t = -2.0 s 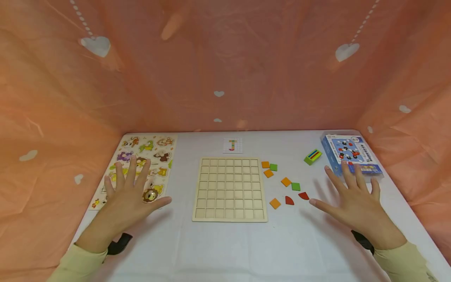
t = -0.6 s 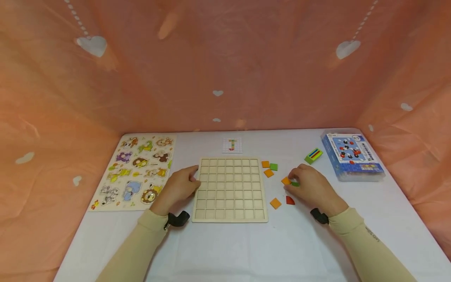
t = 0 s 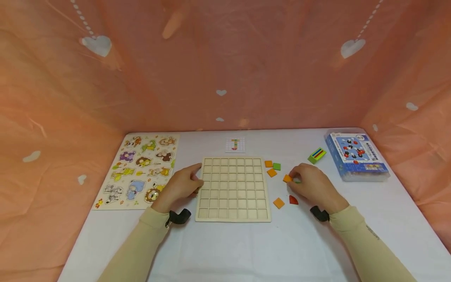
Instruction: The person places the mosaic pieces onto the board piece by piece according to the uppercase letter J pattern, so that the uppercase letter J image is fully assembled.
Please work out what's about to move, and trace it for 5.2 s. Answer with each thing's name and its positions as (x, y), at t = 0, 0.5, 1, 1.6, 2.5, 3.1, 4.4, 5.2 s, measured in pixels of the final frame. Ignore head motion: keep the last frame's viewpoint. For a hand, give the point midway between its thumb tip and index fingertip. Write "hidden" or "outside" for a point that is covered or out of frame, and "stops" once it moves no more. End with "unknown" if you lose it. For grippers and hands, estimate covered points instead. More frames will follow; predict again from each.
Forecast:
orange square tile: (288, 179) (257, 170) (229, 168) (224, 168) stops
orange square tile: (278, 203) (278, 203) (278, 203) (278, 203) (278, 203) (278, 203) (278, 200) (244, 168)
right hand: (287, 182) (257, 171) (228, 169) (222, 169) (225, 169) (269, 190) (277, 200) (244, 169)

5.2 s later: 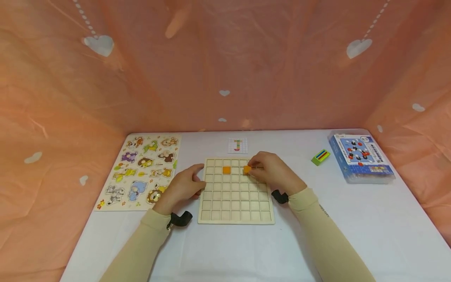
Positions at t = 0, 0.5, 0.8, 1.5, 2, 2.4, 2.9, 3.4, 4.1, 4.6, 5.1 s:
green square tile: (303, 188) (303, 188) (303, 188) (303, 188) (303, 188) (303, 188) (303, 188) (303, 188) (304, 187) (303, 186) (291, 181)
right hand: (247, 170) (242, 170) (242, 171) (242, 171) (242, 171) (242, 171) (268, 167) (302, 184) (302, 187) (302, 188) (291, 182)

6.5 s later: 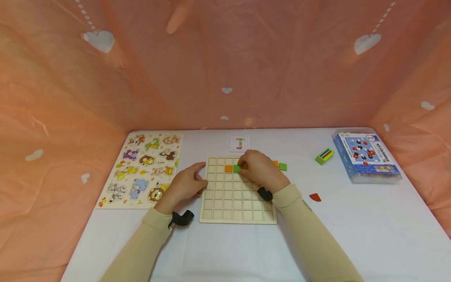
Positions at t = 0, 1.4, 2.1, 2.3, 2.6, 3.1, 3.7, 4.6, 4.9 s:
orange square tile: (278, 173) (278, 173) (278, 173) (277, 172) (278, 172) (278, 172) (277, 172) (279, 173) (268, 174)
right hand: (236, 170) (236, 169) (278, 170) (280, 174) (278, 177) (278, 176) (278, 176) (279, 176) (267, 176)

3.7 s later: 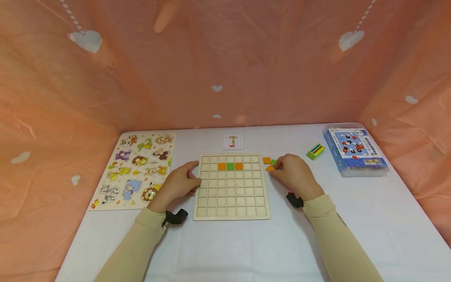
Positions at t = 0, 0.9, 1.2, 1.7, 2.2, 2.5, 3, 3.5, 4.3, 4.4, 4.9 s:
orange square tile: (270, 168) (271, 169) (261, 170) (233, 172) (231, 174) stops
right hand: (270, 172) (271, 172) (260, 173) (232, 173) (231, 175) (230, 175) (230, 175) (237, 170) (275, 162) stops

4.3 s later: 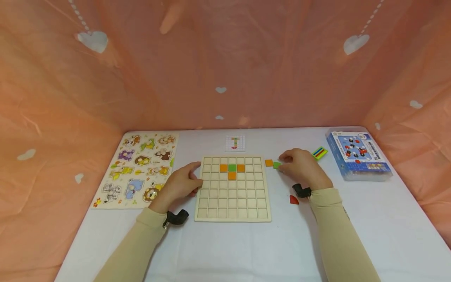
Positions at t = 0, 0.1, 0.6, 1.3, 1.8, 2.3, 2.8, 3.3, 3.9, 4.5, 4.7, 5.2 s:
green square tile: (277, 164) (277, 165) (277, 165) (272, 165) (240, 179) (232, 184) stops
right hand: (277, 164) (277, 166) (277, 168) (273, 166) (242, 180) (234, 184) (233, 185) (241, 175) (265, 162) (266, 164) stops

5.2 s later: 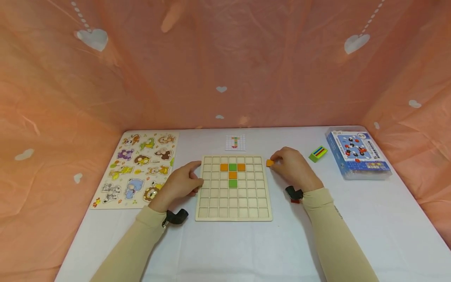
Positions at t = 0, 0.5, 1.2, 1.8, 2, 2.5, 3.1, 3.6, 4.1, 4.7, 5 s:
orange square tile: (270, 163) (247, 178) (232, 191) stops
right hand: (268, 164) (246, 180) (232, 193) (232, 193) (232, 193) (232, 192) (234, 192) (264, 187) (308, 195) (305, 196) (300, 193)

